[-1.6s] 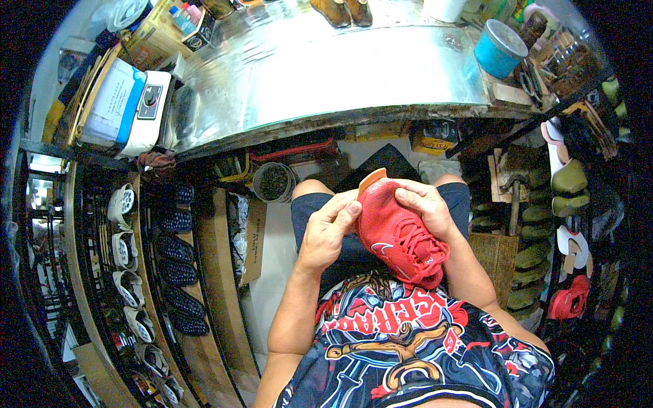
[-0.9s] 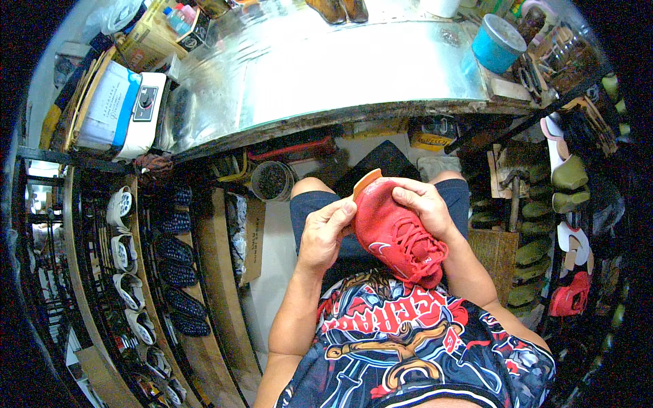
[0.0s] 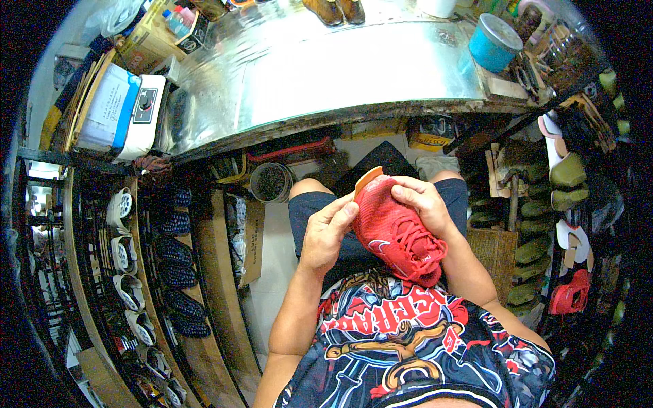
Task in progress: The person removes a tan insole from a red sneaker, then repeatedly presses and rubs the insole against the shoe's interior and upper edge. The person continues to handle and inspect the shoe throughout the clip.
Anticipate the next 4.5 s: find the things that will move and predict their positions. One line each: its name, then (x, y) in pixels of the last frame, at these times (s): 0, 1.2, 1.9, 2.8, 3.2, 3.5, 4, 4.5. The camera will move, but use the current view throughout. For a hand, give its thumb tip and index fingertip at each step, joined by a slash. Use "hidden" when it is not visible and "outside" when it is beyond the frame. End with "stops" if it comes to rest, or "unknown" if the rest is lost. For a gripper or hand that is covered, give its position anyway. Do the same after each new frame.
tan insole: (369, 175) (371, 184) (373, 191) (374, 188) (372, 189) (369, 190) (369, 191) (366, 196)
left hand: (352, 206)/(362, 193) (373, 215)/(369, 188) (376, 217)/(374, 186) (378, 213)/(377, 184) (375, 212)/(376, 187) (375, 212)/(373, 188) (370, 209)/(371, 190) (368, 213)/(369, 195)
right hand: (394, 188)/(380, 183) (395, 197)/(386, 187) (394, 206)/(391, 184) (392, 203)/(389, 188) (390, 203)/(385, 189) (388, 205)/(383, 191) (383, 207)/(381, 187) (383, 210)/(383, 192)

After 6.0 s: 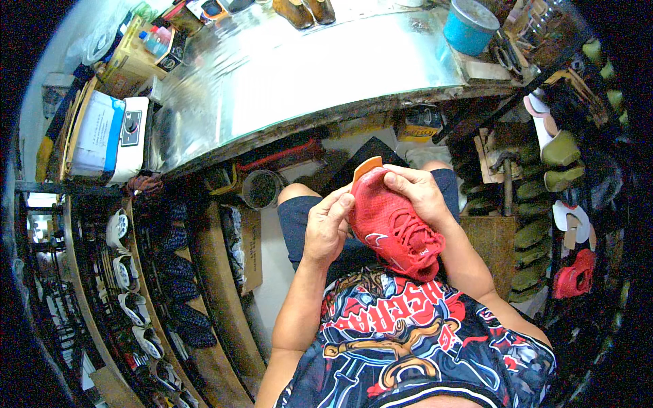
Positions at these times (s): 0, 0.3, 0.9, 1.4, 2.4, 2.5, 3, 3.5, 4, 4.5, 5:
red sneaker: (393, 222) (401, 218) (412, 215) (411, 216) (405, 209) (401, 208) (392, 214) (383, 223) (373, 227) stops
tan insole: (367, 165) (376, 157) (392, 146) (391, 147) (388, 139) (387, 140) (378, 156) (366, 169) (355, 180) (357, 178) (363, 180)
left hand: (352, 199)/(360, 180) (356, 197)/(369, 176) (374, 207)/(381, 187) (377, 220)/(382, 193) (376, 210)/(372, 187) (379, 205)/(369, 181) (370, 204)/(362, 182) (363, 199)/(358, 176) (346, 206)/(345, 180) (352, 204)/(346, 186) (357, 203)/(351, 187)
right hand: (385, 178)/(376, 172) (398, 166)/(379, 169) (415, 152)/(392, 157) (414, 154)/(392, 157) (410, 152)/(389, 155) (409, 153)/(388, 155) (396, 172)/(388, 158) (382, 186)/(379, 169) (370, 201)/(376, 178) (375, 197)/(377, 175) (375, 200)/(374, 171)

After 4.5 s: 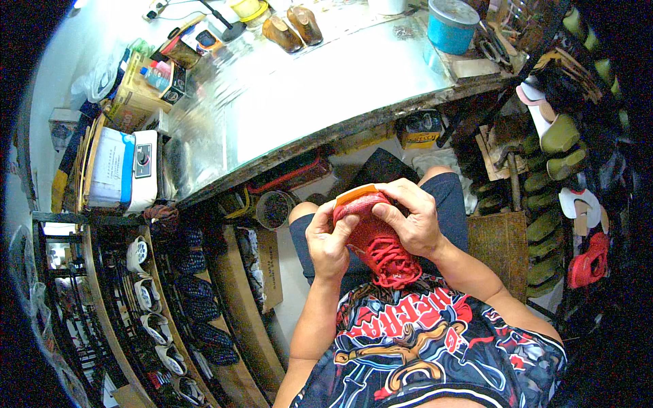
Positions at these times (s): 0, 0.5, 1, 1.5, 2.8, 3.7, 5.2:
tan insole: (356, 193) (362, 194) (367, 194) (368, 196) (372, 200) (375, 200) (377, 205)
left hand: (353, 218)/(347, 201) (359, 216)/(352, 201) (365, 216)/(358, 196) (367, 219)/(362, 196) (368, 220)/(367, 201) (372, 218)/(366, 200) (372, 223)/(368, 208)
right hand: (374, 209)/(375, 188) (373, 212)/(371, 184) (375, 210)/(377, 190) (375, 211)/(379, 191) (379, 214)/(376, 197) (381, 212)/(378, 196) (382, 221)/(381, 203)

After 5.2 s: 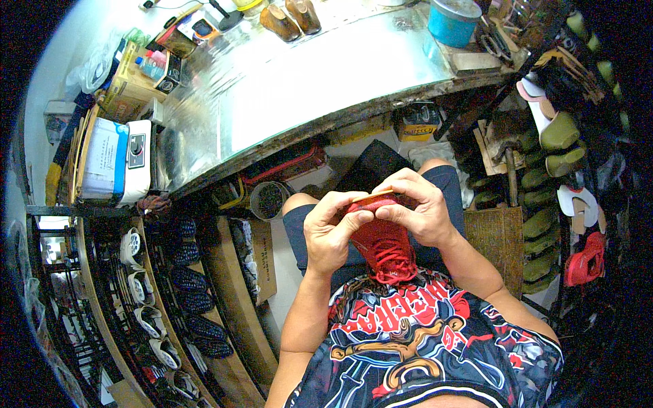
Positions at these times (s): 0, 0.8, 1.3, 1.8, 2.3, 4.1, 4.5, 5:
red sneaker: (382, 238) (382, 234) (383, 226) (381, 224) (380, 220) (316, 228) (329, 225) (345, 218)
tan insole: (373, 196) (374, 191) (374, 179) (372, 176) (371, 172) (268, 239) (279, 232) (289, 220)
left hand: (368, 214)/(364, 198) (368, 205)/(367, 191) (368, 193)/(367, 179) (368, 189)/(368, 176) (366, 185)/(366, 172) (282, 235)/(281, 227) (292, 234)/(290, 226) (301, 224)/(300, 219)
right hand: (378, 212)/(378, 194) (380, 202)/(375, 189) (380, 191)/(376, 178) (379, 187)/(376, 176) (376, 182)/(373, 173) (358, 232)/(331, 189) (371, 184)/(371, 183) (373, 200)/(376, 200)

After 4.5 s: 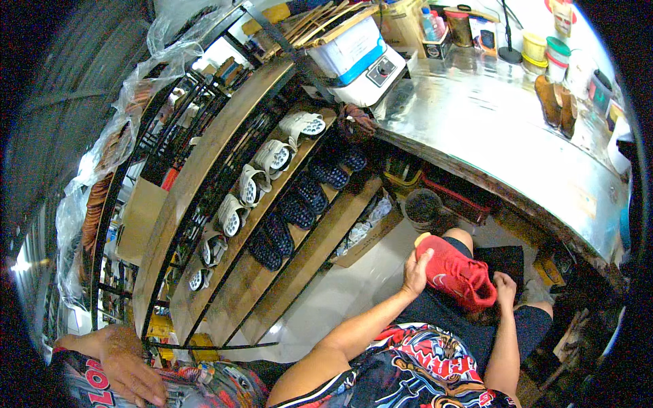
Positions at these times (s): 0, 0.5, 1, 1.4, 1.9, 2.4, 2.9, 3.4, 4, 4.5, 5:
tan insole: (421, 239) (437, 239) (436, 238) (436, 238) (435, 238) (435, 238) (435, 238) (435, 237) (434, 237) stops
left hand: (429, 250)/(431, 243) (443, 251)/(441, 246) (443, 250)/(440, 246) (442, 250)/(439, 247) (441, 248)/(439, 246) (441, 248)/(440, 245) (440, 246)/(440, 242) stops
right hand: (496, 275)/(496, 273) (483, 286)/(485, 288) (483, 287)/(483, 290) (482, 287)/(484, 289) (481, 286)/(482, 287) (480, 288)/(483, 286) (478, 285)/(480, 284) stops

